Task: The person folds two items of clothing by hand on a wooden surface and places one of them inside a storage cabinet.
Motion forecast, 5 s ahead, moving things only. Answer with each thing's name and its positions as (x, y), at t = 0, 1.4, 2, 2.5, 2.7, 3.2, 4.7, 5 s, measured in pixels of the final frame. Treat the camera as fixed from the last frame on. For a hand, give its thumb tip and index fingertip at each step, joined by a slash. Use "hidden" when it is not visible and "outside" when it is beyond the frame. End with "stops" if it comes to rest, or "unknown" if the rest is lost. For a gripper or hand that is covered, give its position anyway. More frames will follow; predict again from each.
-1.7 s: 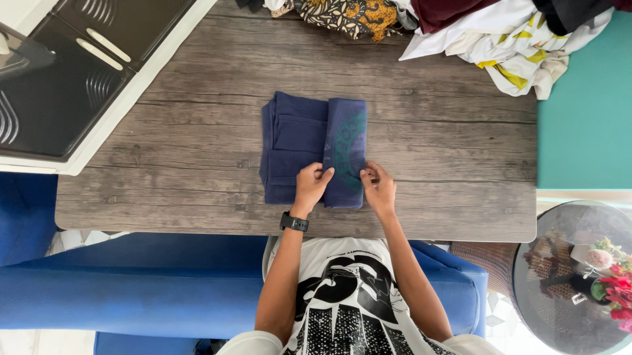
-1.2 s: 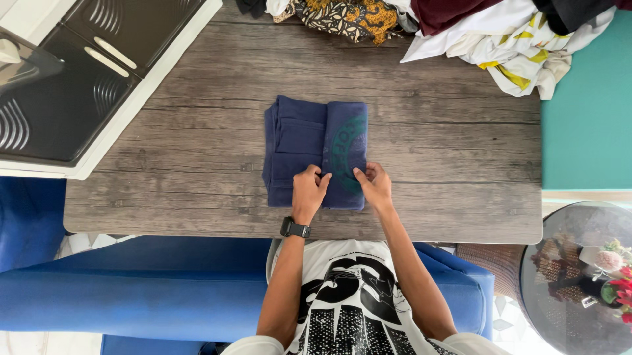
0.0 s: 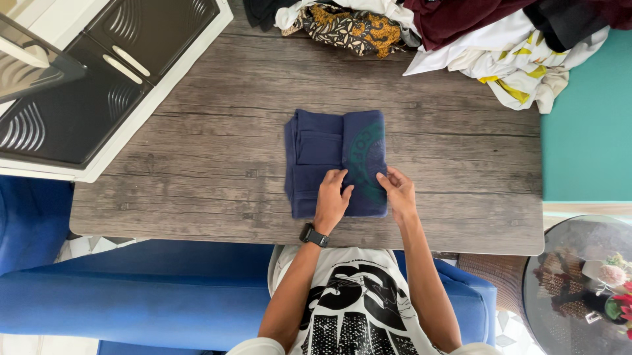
navy blue T-shirt: (337, 164) (316, 161) (320, 156) (298, 168) (293, 167) (262, 171) (219, 135) (217, 111)
small dark translucent cabinet door: (158, 32) (158, 32) (158, 32) (158, 32) (158, 32) (158, 32) (248, 10) outside
left hand: (351, 184)/(347, 169) (308, 177)/(295, 169) (310, 171)/(306, 162) (289, 167)/(292, 161) (286, 167)/(289, 158) (260, 180)/(258, 167) (218, 144)/(215, 137) (210, 119)/(216, 112)
right hand: (378, 175)/(377, 167) (336, 172)/(339, 166) (326, 167)/(337, 152) (300, 196)/(304, 178) (318, 183)/(332, 157) (289, 184)/(293, 162) (270, 66)/(284, 40) (232, 117)/(231, 87)

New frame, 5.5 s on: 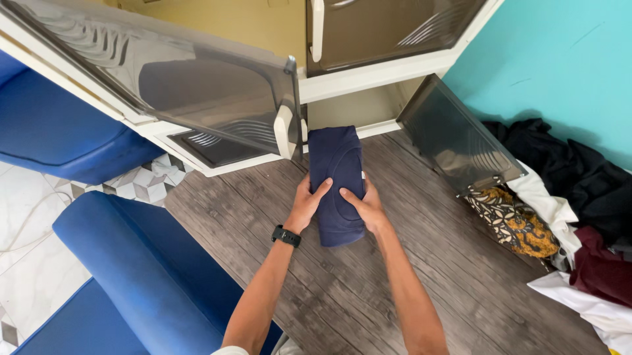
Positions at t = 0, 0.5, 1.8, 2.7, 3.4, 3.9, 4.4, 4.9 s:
navy blue T-shirt: (337, 183) (342, 120) (323, 118) (320, 123) (321, 117) (321, 117) hidden hidden
small dark translucent cabinet door: (456, 133) (456, 133) (456, 133) (456, 133) (456, 133) (449, 136) (380, 104) (384, 101)
left hand: (329, 181)/(328, 169) (319, 170)/(319, 162) (322, 164)/(323, 160) (322, 165)/(322, 160) (320, 175)/(320, 170) (316, 178)/(315, 176) (313, 176)/(313, 175) (314, 173)/(314, 172)
right hand: (342, 191)/(348, 172) (347, 99)/(350, 94) (309, 90)/(309, 87) (299, 107)/(302, 99) (341, 118)/(353, 104) (484, 181)/(500, 173) (327, 158)/(334, 151) (319, 136)/(320, 130)

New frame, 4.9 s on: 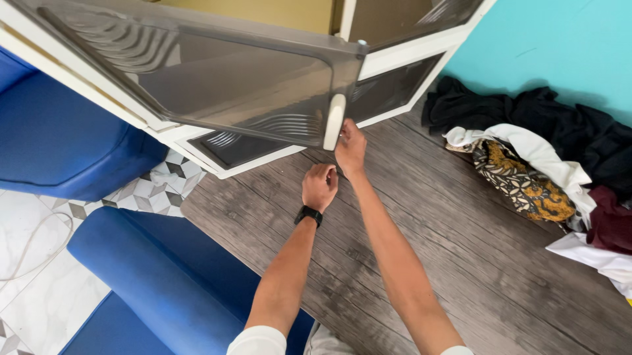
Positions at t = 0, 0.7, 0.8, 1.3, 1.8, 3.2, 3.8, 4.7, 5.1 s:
maroon T-shirt: (610, 222) (610, 222) (610, 222) (610, 222) (610, 222) (565, 348) (509, 332) (476, 316) (470, 289)
small dark translucent cabinet door: (393, 89) (381, 95) stops
left hand: (333, 171)/(334, 169) (334, 169)/(335, 168) (335, 169)/(334, 169) (331, 173)/(327, 175) (361, 205)/(357, 205) outside (472, 354)/(471, 341) (415, 277)/(410, 264) (441, 260)/(442, 235)
right hand: (334, 133)/(335, 126) (408, 178)/(406, 174) (443, 184)/(441, 181) outside outside outside outside outside outside

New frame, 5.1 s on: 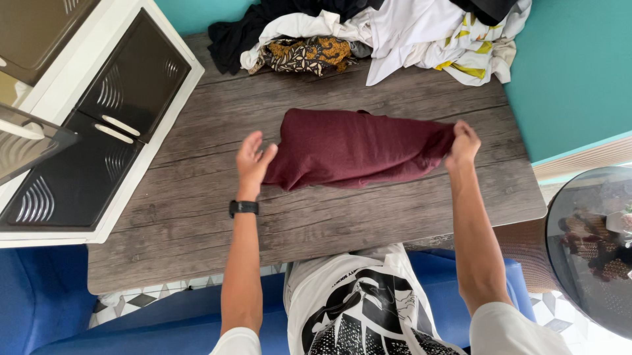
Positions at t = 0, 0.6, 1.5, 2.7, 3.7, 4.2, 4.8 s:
maroon T-shirt: (355, 148) (345, 150) (297, 193) (202, 197) (259, 199) (287, 201) (283, 205)
left hand: (273, 146)/(260, 130) (326, 176)/(313, 176) (236, 154)/(229, 145) (83, 161)/(63, 150) (187, 197)/(177, 192) (247, 217)/(219, 211) (209, 226)/(199, 220)
right hand: (457, 120)/(458, 116) (417, 155)/(420, 145) (327, 199)/(342, 180) (366, 155)/(359, 155) (368, 204)/(365, 196) (374, 187)/(371, 169) (426, 176)/(433, 172)

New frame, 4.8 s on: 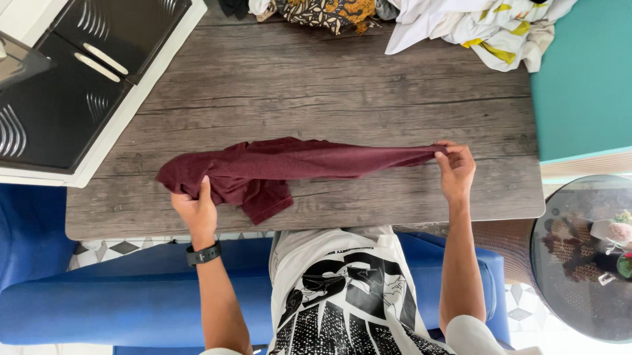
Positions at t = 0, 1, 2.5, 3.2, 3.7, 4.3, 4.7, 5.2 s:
maroon T-shirt: (286, 166) (344, 167) (341, 171) (341, 165) (344, 167) (349, 166) (345, 165) (344, 164)
left hand: (206, 177)/(195, 169) (272, 147)/(250, 135) (235, 130)/(225, 123) (232, 111)/(229, 97) (232, 127)/(224, 111) (263, 99)/(264, 67) (237, 106)/(218, 82) (291, 126)/(275, 104)
right hand: (437, 154)/(445, 151) (420, 141)/(427, 134) (457, 126)/(460, 127) (463, 124)/(468, 122) (465, 125)/(468, 123) (462, 127)/(464, 124) (464, 126)/(466, 124) (420, 129)/(438, 116)

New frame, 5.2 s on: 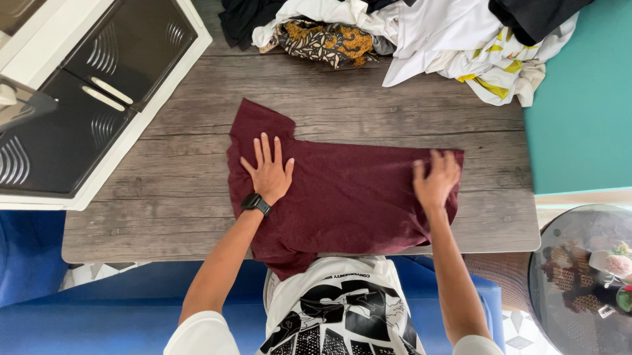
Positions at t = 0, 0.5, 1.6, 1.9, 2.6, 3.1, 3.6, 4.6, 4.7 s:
maroon T-shirt: (343, 197) (341, 183) (332, 122) (333, 120) (324, 135) (324, 125) (320, 122) (315, 122) (315, 123)
left hand: (291, 159)/(276, 138) (299, 148)/(281, 129) (294, 70)/(278, 50) (294, 66)/(279, 49) (242, 143)/(231, 145) (270, 150)/(261, 148) (256, 165)/(244, 156) (232, 161)/(233, 160) (227, 168)/(219, 169)
right hand: (418, 164)/(435, 152) (396, 148)/(422, 129) (386, 71)/(410, 61) (388, 70)/(412, 62) (389, 76)/(398, 71) (224, 132)/(217, 114) (260, 100)/(258, 89) (223, 100)/(217, 98) (218, 103)/(213, 100)

